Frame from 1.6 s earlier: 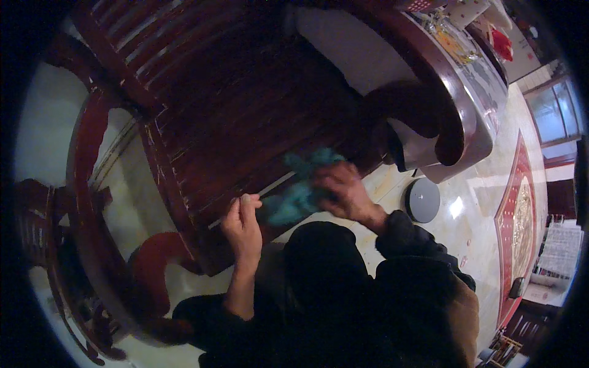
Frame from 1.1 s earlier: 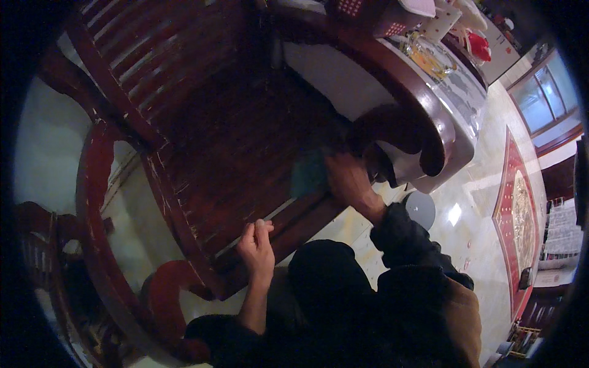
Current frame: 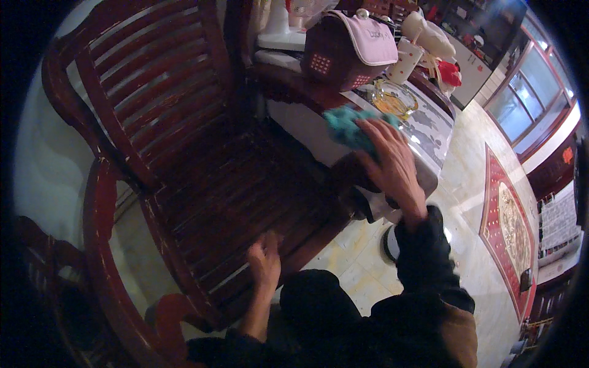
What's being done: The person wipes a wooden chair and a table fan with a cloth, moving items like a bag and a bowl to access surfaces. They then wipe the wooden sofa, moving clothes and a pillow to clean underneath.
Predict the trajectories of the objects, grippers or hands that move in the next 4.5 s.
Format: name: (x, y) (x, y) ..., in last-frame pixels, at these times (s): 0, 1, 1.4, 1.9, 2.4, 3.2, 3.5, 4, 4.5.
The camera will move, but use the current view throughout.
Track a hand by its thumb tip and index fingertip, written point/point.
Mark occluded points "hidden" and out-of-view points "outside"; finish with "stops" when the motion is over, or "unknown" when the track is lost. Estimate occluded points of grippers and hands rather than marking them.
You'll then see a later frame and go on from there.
teal cleaning cloth: (354, 127) (343, 107) (256, 78) (350, 117) (356, 185) (319, 198) (315, 206) (355, 218) (360, 239)
left hand: (273, 234)/(277, 239) (344, 107)/(335, 97) (259, 65)/(250, 58) (380, 139)/(380, 121) (390, 218)/(406, 213) (314, 184)/(318, 173) (313, 200)/(312, 192) (333, 215)/(343, 213) (326, 244)/(330, 244)
right hand: (362, 150)/(362, 119) (383, 159)/(385, 125) (378, 167)/(379, 133) (447, 143)/(429, 128) (424, 159)/(415, 153) (412, 173)/(408, 169) (404, 183)/(407, 175) (368, 208)/(370, 198) (365, 231)/(364, 221)

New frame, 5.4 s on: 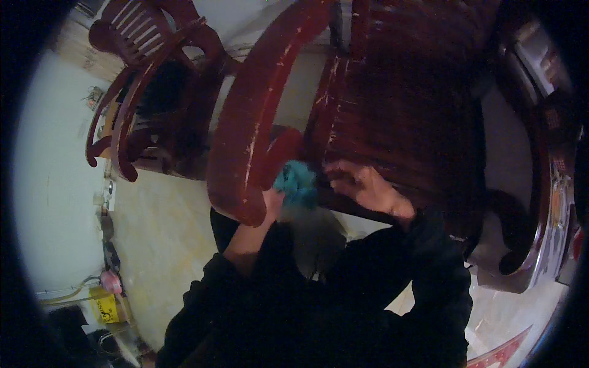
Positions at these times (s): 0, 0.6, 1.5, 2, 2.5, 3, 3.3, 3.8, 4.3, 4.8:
teal cleaning cloth: (296, 184) (209, 170) (314, 134) (218, 100) (319, 2) (280, 40) (236, 153) (273, 284) (482, 334) (520, 312)
left hand: (278, 166)/(280, 156) (198, 168)/(217, 152) (249, 125)/(267, 121) (217, 137)/(224, 113) (319, 8)/(307, 10) (260, 50)/(266, 34) (222, 195)/(220, 177) (265, 286)/(256, 275) (420, 341)/(403, 331) (406, 305)/(387, 298)
right hand: (336, 184)/(327, 171) (345, 170)/(339, 162) (344, 168)/(343, 163) (341, 164)/(337, 158) (296, 219)/(289, 202) (308, 228)/(304, 206) (303, 249)/(301, 229) (274, 315)/(278, 297) (493, 337)/(490, 315) (512, 324)/(520, 318)

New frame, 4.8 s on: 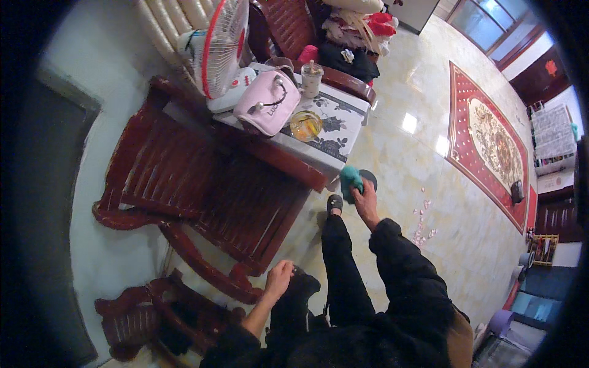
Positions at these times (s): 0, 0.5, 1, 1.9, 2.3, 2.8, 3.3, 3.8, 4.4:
teal cleaning cloth: (351, 182) (339, 145) (332, 109) (307, 142) (331, 162) (315, 157) (327, 114) (345, 119) (327, 93)
glass ashtray with yellow contents: (306, 126) (306, 126) (304, 129) (319, 152) (311, 150) (307, 145) (301, 148) (303, 125) (303, 125)
left hand: (290, 264)/(292, 264) (319, 190)/(320, 192) (290, 149)/(284, 152) (310, 160)/(299, 150) (304, 163)/(294, 155) (300, 160)/(293, 149) (297, 157)/(288, 159) (324, 122)/(310, 115) (327, 89)/(306, 74)
right hand: (354, 190)/(358, 179) (342, 163)/(336, 145) (331, 124)/(326, 108) (318, 155)/(310, 134) (329, 167)/(334, 158) (320, 168)/(314, 162) (322, 126)/(321, 111) (354, 128)/(344, 119) (333, 97)/(325, 88)

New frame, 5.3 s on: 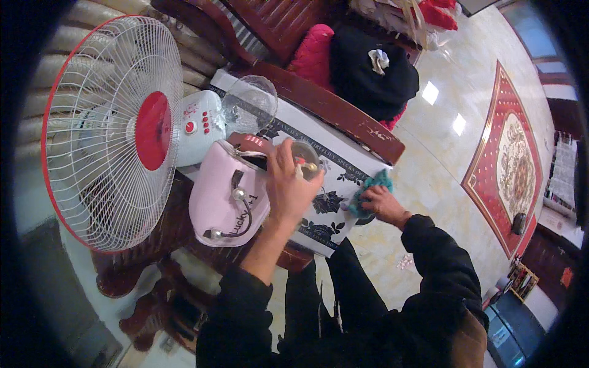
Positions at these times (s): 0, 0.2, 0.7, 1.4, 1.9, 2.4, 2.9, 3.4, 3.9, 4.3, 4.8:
teal cleaning cloth: (370, 195) (377, 169) (314, 153) (357, 169) (101, 59) (169, 29) (75, 123) (177, 160) (139, 167) (198, 124) (227, 76)
red and white table fan: (124, 133) (124, 133) (124, 133) (124, 133) (139, 100) (134, 105) (121, 106) (121, 109) (121, 106) (117, 117) (120, 124)
left hand: (321, 172)/(291, 138) (316, 166)/(289, 133) (302, 177)/(285, 138) (297, 179)/(286, 145) (101, 196)/(66, 184) (87, 180)/(69, 168) (62, 167)/(60, 155) (57, 166)/(57, 152) (54, 162)/(55, 149) (52, 174)/(52, 159) (62, 203)/(57, 180)
right hand: (373, 209)/(366, 207) (391, 180)/(382, 172) (323, 181)/(318, 152) (357, 165)/(364, 147) (112, 102)/(101, 52) (163, 32)/(164, 24) (102, 145)/(74, 119) (174, 151)/(174, 146) (157, 189)/(134, 183) (196, 152)/(190, 148) (216, 112)/(208, 92)

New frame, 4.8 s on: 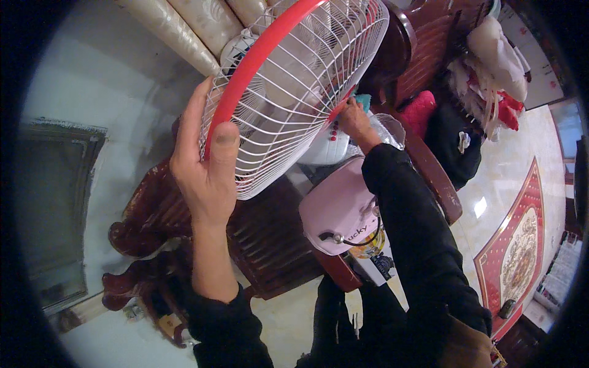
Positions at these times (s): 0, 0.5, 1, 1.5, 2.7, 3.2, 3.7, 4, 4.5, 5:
teal cleaning cloth: (362, 102) (355, 117) (319, 139) (354, 122) (362, 121) (435, 35) (277, 127) (336, 155) (287, 147) (299, 189)
red and white table fan: (290, 87) (304, 93) (305, 100) (305, 96) (307, 97) (348, 111) (352, 110) (338, 91) (342, 117) (347, 113)
left hand: (232, 121)/(207, 83) (265, 137)/(226, 87) (275, 137)/(232, 89) (263, 123)/(231, 83) (278, 161)/(237, 119) (341, 206)/(296, 160) (270, 221)/(235, 182) (353, 191)/(309, 139) (277, 146)/(279, 145) (291, 199)/(288, 187)
right hand: (338, 127)/(337, 105) (332, 130)/(330, 123) (296, 154)/(293, 148) (340, 136)/(339, 133) (352, 139)/(356, 113) (431, 27)/(417, 21) (316, 185)/(281, 123) (384, 153)/(410, 69) (382, 91)/(375, 83) (381, 80)/(373, 74)

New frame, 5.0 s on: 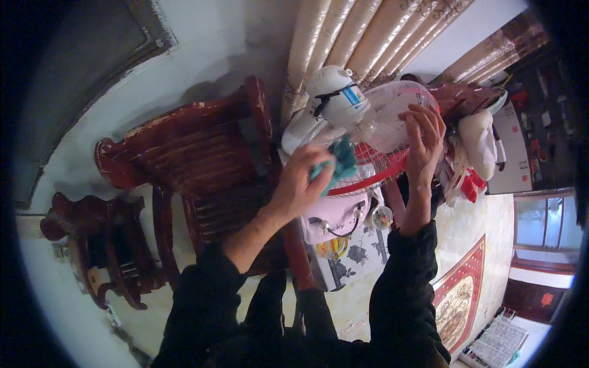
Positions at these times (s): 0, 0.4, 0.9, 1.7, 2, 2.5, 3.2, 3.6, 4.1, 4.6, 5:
teal cleaning cloth: (337, 163) (290, 169) (373, 160) (386, 124) (332, 176) (347, 148) (322, 311) (288, 331) (305, 342) (336, 360) outside
red and white table fan: (368, 133) (357, 134) (373, 112) (351, 112) (351, 118) (350, 117) (346, 117) (348, 112) (348, 112) (348, 112) hidden
left hand: (328, 168)/(329, 159) (283, 156)/(284, 158) (351, 132)/(366, 128) (374, 139)/(363, 93) (372, 143)/(361, 96) (377, 142)/(362, 94) (376, 122)/(356, 82) (324, 247)/(313, 249) (328, 321)/(319, 325) outside unknown
right hand: (410, 120)/(404, 116) (410, 117)/(405, 113) (413, 135)/(417, 112) (385, 125)/(392, 117) (346, 163)/(357, 150) (350, 143)/(352, 139) (324, 308)/(316, 291) (291, 335)/(288, 324) (320, 337)/(319, 328) (355, 364)/(350, 359) (366, 366)/(362, 362)

